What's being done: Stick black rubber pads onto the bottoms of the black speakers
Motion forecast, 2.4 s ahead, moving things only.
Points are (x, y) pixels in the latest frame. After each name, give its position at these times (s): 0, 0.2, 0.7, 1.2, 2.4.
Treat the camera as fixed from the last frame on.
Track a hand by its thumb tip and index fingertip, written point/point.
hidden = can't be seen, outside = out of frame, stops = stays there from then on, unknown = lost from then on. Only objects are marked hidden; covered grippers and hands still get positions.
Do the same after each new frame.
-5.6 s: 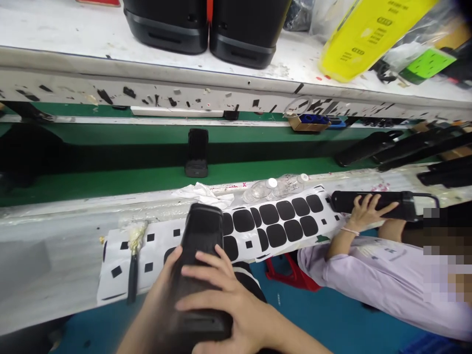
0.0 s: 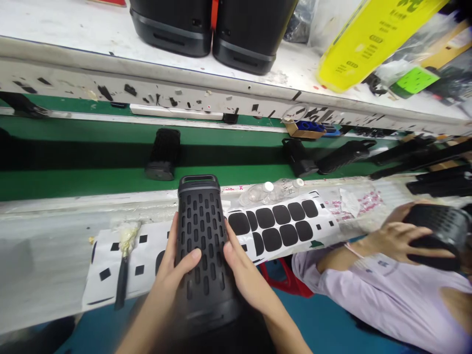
black speaker with carry handle: (204, 256) (195, 252) (192, 250) (198, 250) (201, 256)
left hand: (198, 240)/(177, 214) (194, 236)/(167, 212) (194, 244)/(155, 203) (203, 245)/(166, 199) (190, 225)/(204, 232)

